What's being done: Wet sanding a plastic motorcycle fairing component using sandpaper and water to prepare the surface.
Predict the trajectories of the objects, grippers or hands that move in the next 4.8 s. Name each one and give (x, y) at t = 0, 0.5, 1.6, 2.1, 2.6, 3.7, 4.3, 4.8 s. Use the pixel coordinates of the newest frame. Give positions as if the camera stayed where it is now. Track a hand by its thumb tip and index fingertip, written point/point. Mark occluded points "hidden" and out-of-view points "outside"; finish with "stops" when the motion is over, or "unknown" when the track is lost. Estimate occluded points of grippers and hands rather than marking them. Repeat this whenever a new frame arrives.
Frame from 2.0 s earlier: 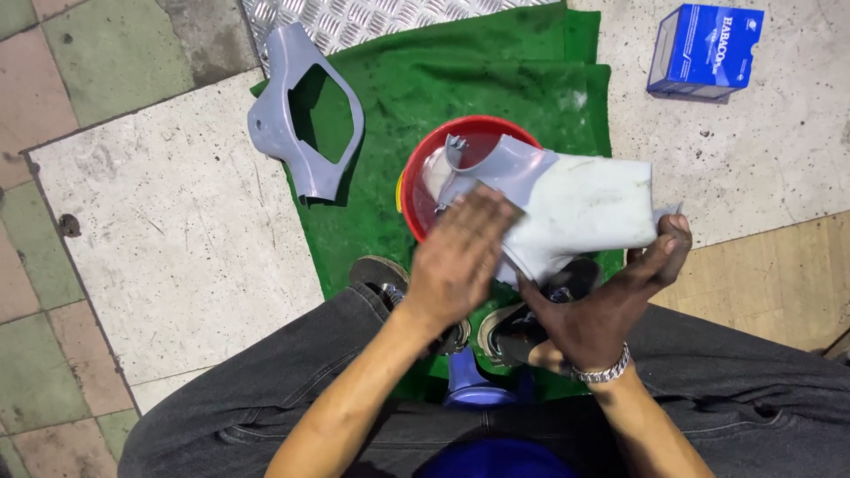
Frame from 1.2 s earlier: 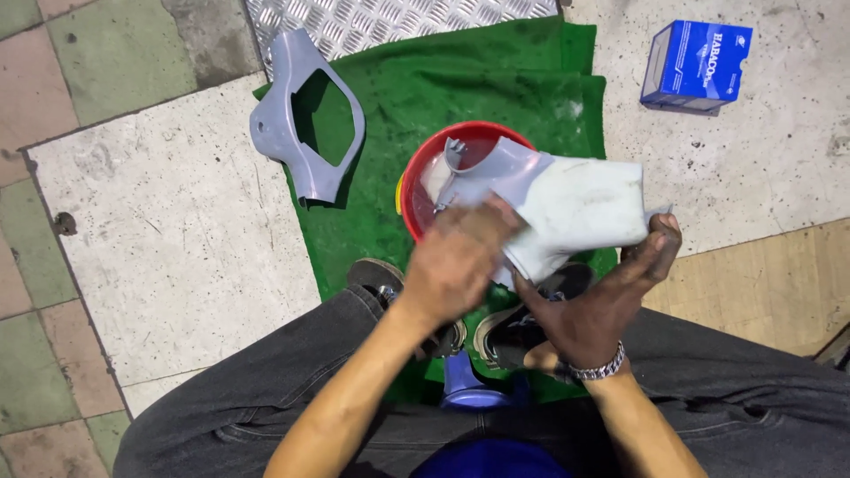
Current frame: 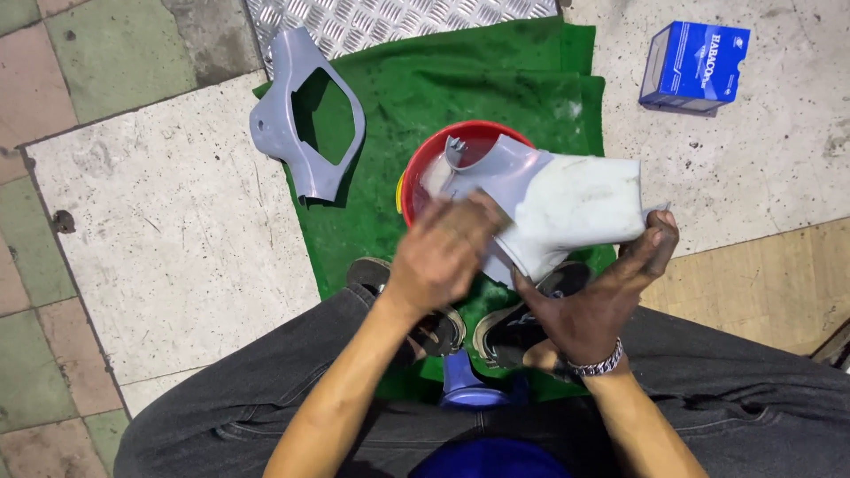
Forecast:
small dark sandpaper piece: (489, 211) (507, 236) (458, 193) (496, 220) (459, 195) (490, 213) (483, 202) (490, 210)
left hand: (490, 237)/(504, 215) (509, 274)/(522, 245) (456, 210)/(463, 185) (495, 253)/(509, 226) (456, 213)/(468, 193) (489, 244)/(496, 251) (479, 234)/(488, 202) (481, 238)/(494, 219)

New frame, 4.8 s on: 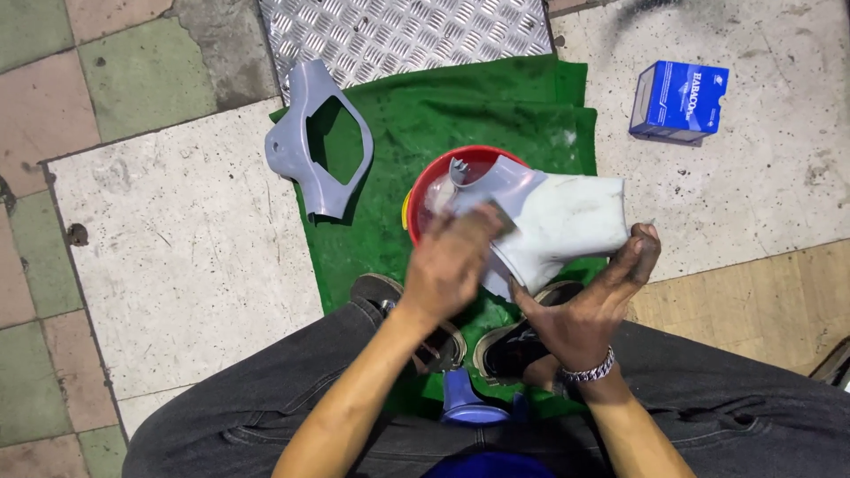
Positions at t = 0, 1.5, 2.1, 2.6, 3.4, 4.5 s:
grey fairing with white filler patch: (534, 220) (565, 219) (549, 228) (527, 224) (529, 223) (534, 220)
small dark sandpaper piece: (493, 219) (447, 199) (441, 200) (480, 223) (480, 228) (488, 239)
left hand: (485, 245)/(496, 228) (441, 215)/(443, 189) (435, 207)/(439, 195) (486, 253)/(491, 221) (489, 256)/(490, 221) (490, 271)/(501, 248)
right hand: (506, 266)/(633, 242) (536, 268)/(684, 244) (519, 279)/(658, 258) (502, 270)/(622, 249) stops

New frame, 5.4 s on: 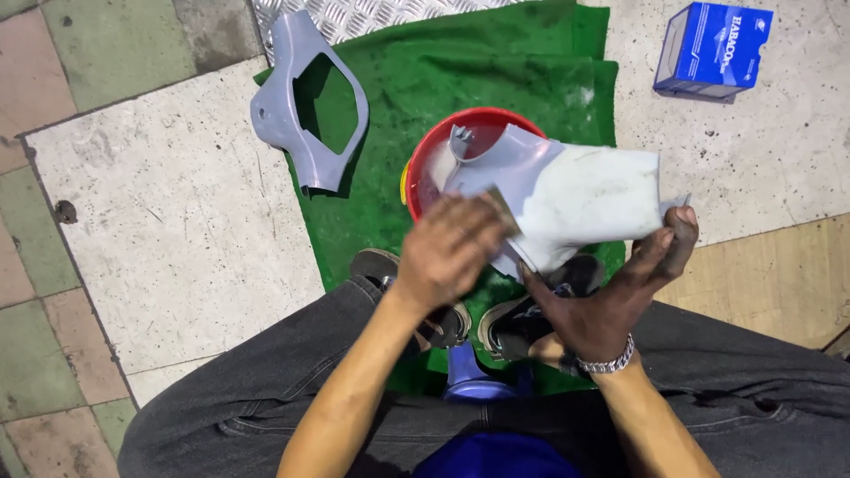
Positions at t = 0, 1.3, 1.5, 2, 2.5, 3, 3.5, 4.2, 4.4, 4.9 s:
small dark sandpaper piece: (497, 212) (485, 206) (470, 194) (501, 217) (478, 195) (483, 190) (511, 208) (501, 203) (459, 179) (509, 213)
left hand: (500, 239)/(506, 222) (486, 234)/(499, 212) (470, 212)/(474, 194) (510, 244)/(512, 225) (482, 216)/(488, 193) (467, 218)/(482, 224) (510, 234)/(530, 217) (505, 230)/(519, 210) (464, 192)/(467, 176) (520, 246)/(528, 221)

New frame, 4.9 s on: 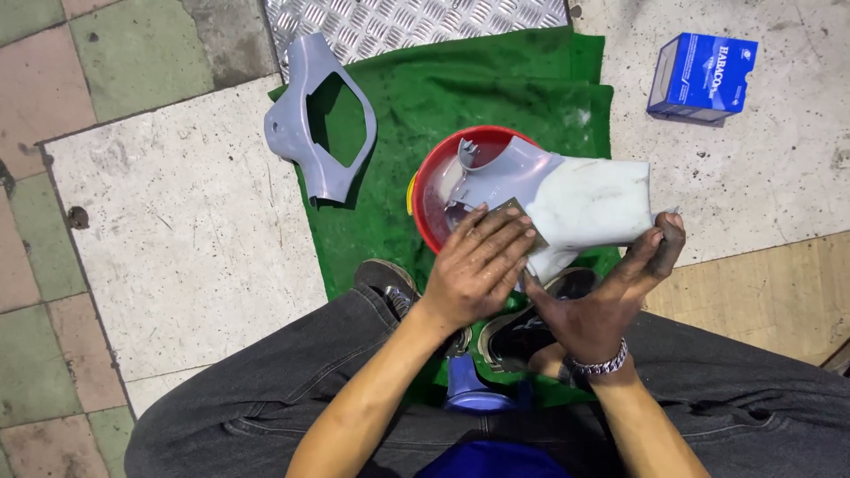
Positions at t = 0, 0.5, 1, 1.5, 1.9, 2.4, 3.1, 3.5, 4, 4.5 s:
small dark sandpaper piece: (514, 223) (479, 189) (521, 222) (475, 187) (504, 204) (494, 190) (491, 189) (471, 183) (529, 222) (507, 198)
left hand: (524, 256)/(532, 231) (487, 211)/(490, 189) (521, 252)/(534, 232) (478, 208)/(479, 187) (507, 231)/(515, 224) (483, 223)/(495, 222) (485, 214)/(493, 224) (473, 206)/(475, 186) (525, 253)/(535, 229) (497, 226)/(510, 207)

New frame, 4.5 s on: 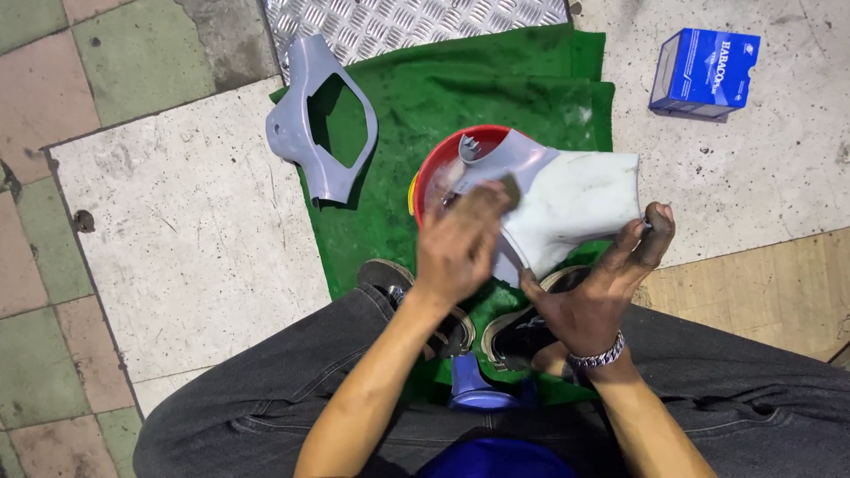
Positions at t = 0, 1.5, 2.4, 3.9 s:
small dark sandpaper piece: (503, 193) (480, 175) hidden (504, 206)
left hand: (494, 221)/(506, 202) (480, 205)/(484, 184) (510, 195)/(507, 197) (510, 234)/(519, 202)
right hand: (515, 254)/(632, 225) (516, 265)/(628, 223) (514, 253)/(630, 212) (510, 250)/(620, 209)

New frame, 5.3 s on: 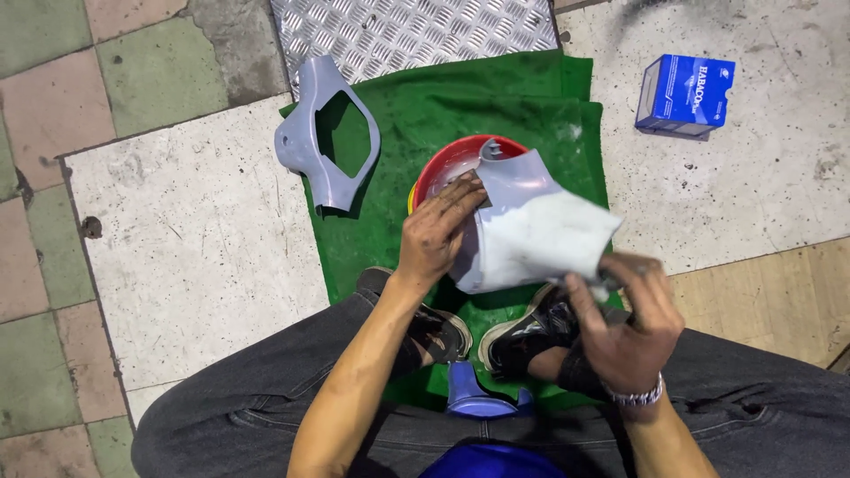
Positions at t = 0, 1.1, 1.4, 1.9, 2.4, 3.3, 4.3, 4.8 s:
grey fairing with white filler patch: (529, 228) (486, 233) (496, 241) (489, 243) (477, 245) (475, 232) (473, 232) (468, 237)
small dark sandpaper piece: (471, 190) (506, 261) (527, 289) (573, 182) (509, 174) (531, 239) (520, 273) (519, 288)
left hand: (469, 206)/(488, 190) (505, 285)/(520, 265) (515, 295)/(523, 272) (487, 336)/(497, 260) (451, 293)/(469, 278) (437, 280)/(471, 247) (451, 258)/(475, 247) (445, 288)/(472, 275)
right hand: (568, 272)/(597, 253) (512, 342)/(527, 299) (516, 297)/(525, 276) (565, 188)/(578, 183) (518, 184)/(515, 169) (544, 261)/(523, 233) (525, 291)/(508, 264) (536, 301)/(506, 285)

